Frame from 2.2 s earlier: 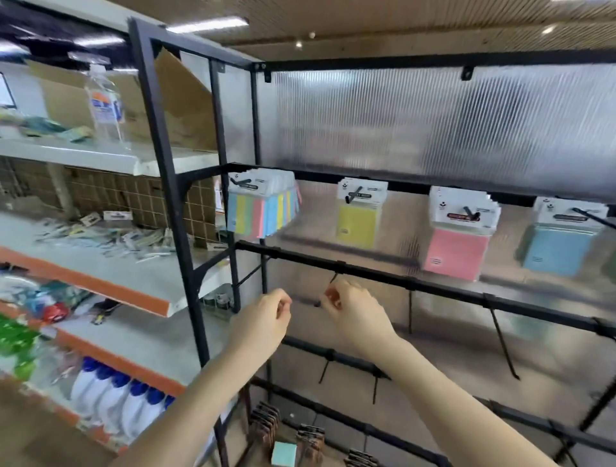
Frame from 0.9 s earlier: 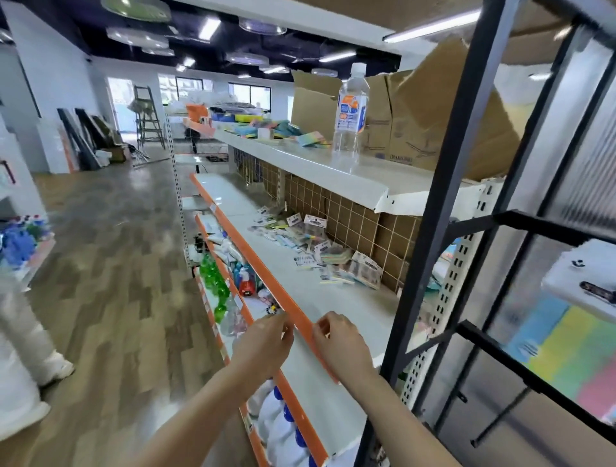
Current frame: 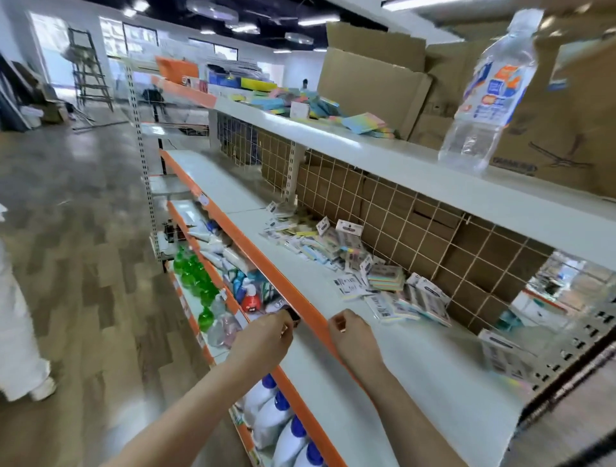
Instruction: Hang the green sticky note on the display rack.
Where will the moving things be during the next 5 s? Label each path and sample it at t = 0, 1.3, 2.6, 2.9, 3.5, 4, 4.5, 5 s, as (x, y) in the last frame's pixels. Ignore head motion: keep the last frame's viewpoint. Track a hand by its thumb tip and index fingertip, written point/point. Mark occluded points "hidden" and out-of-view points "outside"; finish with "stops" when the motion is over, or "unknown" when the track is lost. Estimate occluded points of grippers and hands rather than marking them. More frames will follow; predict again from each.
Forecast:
multicolor striped sticky note pack: hidden hidden (330, 263) (331, 272) (331, 275) (348, 272) (366, 291) (379, 335)
green sticky note pack: hidden hidden (323, 251) (323, 250) (316, 245) (316, 245) (325, 246) (336, 297)
left hand: (287, 321)/(291, 320) (302, 245)/(307, 242) (305, 263)/(311, 251) (307, 260)/(308, 254) (304, 246)/(307, 247) (303, 244)/(309, 236) (329, 233)/(331, 233) (353, 275)/(351, 276)
right hand: (331, 319)/(331, 326) (335, 250)/(333, 247) (315, 267)/(326, 256) (317, 281)/(329, 270) (319, 273)/(335, 276) (363, 272)/(350, 277) (381, 283)/(378, 285) (400, 323)/(394, 319)

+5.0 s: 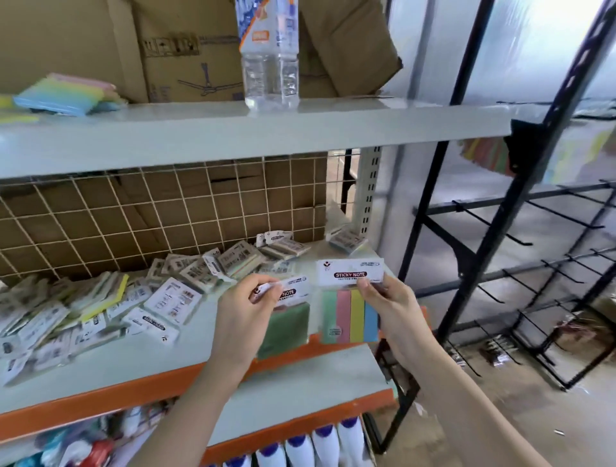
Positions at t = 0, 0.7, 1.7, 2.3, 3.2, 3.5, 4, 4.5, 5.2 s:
multicolor striped sticky note pack: (349, 302) (564, 301) outside (594, 151) outside outside stops
green sticky note pack: (285, 318) (495, 305) (604, 187) (558, 194) hidden hidden outside outside outside
left hand: (280, 283)/(285, 285) (517, 267)/(518, 277) outside (563, 174)/(596, 133) unknown
right hand: (358, 277)/(348, 279) (593, 273)/(576, 280) outside (615, 117)/outside unknown

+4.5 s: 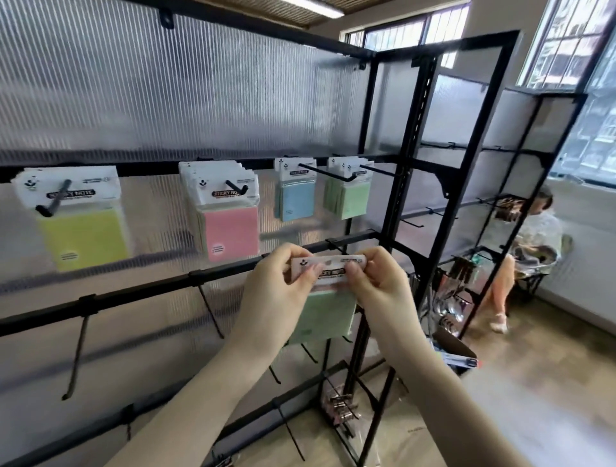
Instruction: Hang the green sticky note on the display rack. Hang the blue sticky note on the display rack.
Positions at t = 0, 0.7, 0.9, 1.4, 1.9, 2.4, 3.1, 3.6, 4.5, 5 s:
green sticky note pack: (325, 299) (364, 215) (360, 211) (374, 211) (394, 210) (393, 209) (339, 197) (331, 197) (331, 197) hidden
left hand: (323, 263)/(318, 267) (364, 180)/(361, 186) (360, 178)/(359, 186) (382, 177)/(375, 186) (403, 174)/(402, 180) (404, 175)/(402, 179) (345, 186)/(333, 188) (333, 223)/(333, 226) (69, 448)/(62, 433) unknown
right hand: (345, 263)/(348, 271) (367, 181)/(375, 175) (363, 176)/(373, 173) (382, 172)/(390, 173) (410, 173)/(419, 171) (414, 171)/(418, 173) (364, 180)/(370, 173) (354, 224)/(352, 218) (184, 331)/(176, 334) outside

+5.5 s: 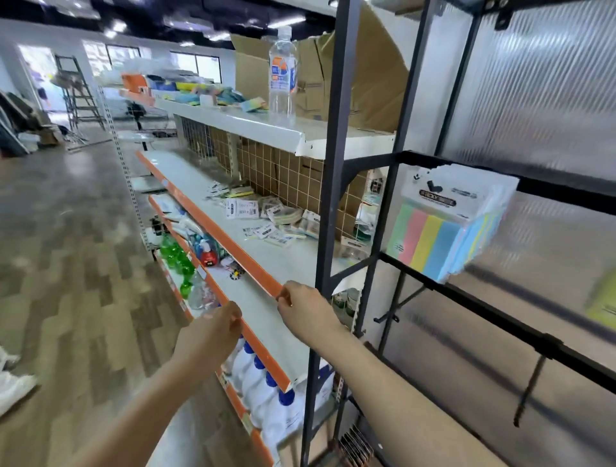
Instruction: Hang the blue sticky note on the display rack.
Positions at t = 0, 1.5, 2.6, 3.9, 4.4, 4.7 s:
blue sticky note pack: hidden (267, 231) (267, 231) (267, 234) (269, 235) (273, 248)
blue sticky note pack: hidden (265, 236) (265, 236) (261, 220) (269, 224) (267, 241)
left hand: (233, 312)/(239, 308) (226, 233)/(232, 232) (247, 252)/(248, 236) (243, 207)/(251, 210) (249, 213)/(255, 213) (249, 224)/(259, 237)
right hand: (284, 295)/(281, 298) (256, 245)/(263, 240) (257, 248)/(269, 247) (279, 226)/(275, 228) (283, 219)/(278, 225) (287, 237)/(285, 241)

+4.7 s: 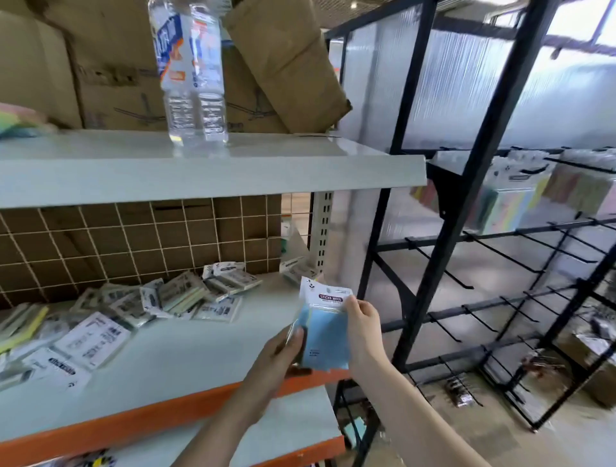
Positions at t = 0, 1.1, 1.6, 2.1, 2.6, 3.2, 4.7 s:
blue sticky note pack: (325, 325) outside outside outside outside outside outside
blue sticky note pack: (298, 327) (614, 351) outside outside outside outside outside
left hand: (307, 323)/(321, 327) outside outside outside outside outside outside
right hand: (351, 295)/(341, 303) outside outside outside outside outside outside

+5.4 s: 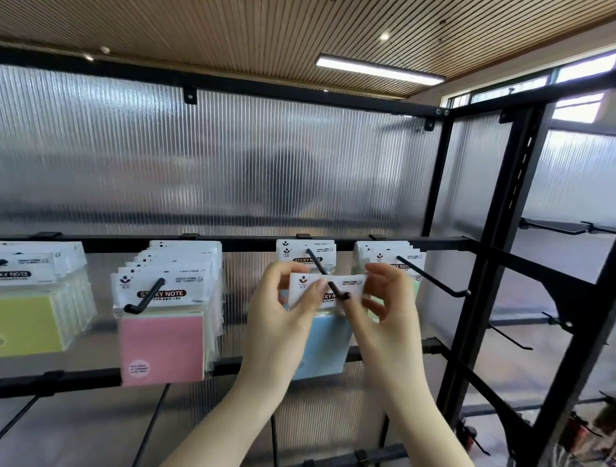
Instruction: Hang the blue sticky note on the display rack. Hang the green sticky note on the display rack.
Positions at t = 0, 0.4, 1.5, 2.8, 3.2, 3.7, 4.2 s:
blue sticky note pack: (324, 325) (313, 292) (311, 286) hidden hidden hidden hidden
blue sticky note pack: (322, 324) (312, 290) (309, 283) hidden hidden hidden hidden
left hand: (325, 280)/(313, 272) (297, 295)/(285, 290) (222, 375)/(223, 361) outside unknown
right hand: (340, 294)/(360, 270) (313, 298)/(336, 274) (253, 352)/(245, 357) outside unknown

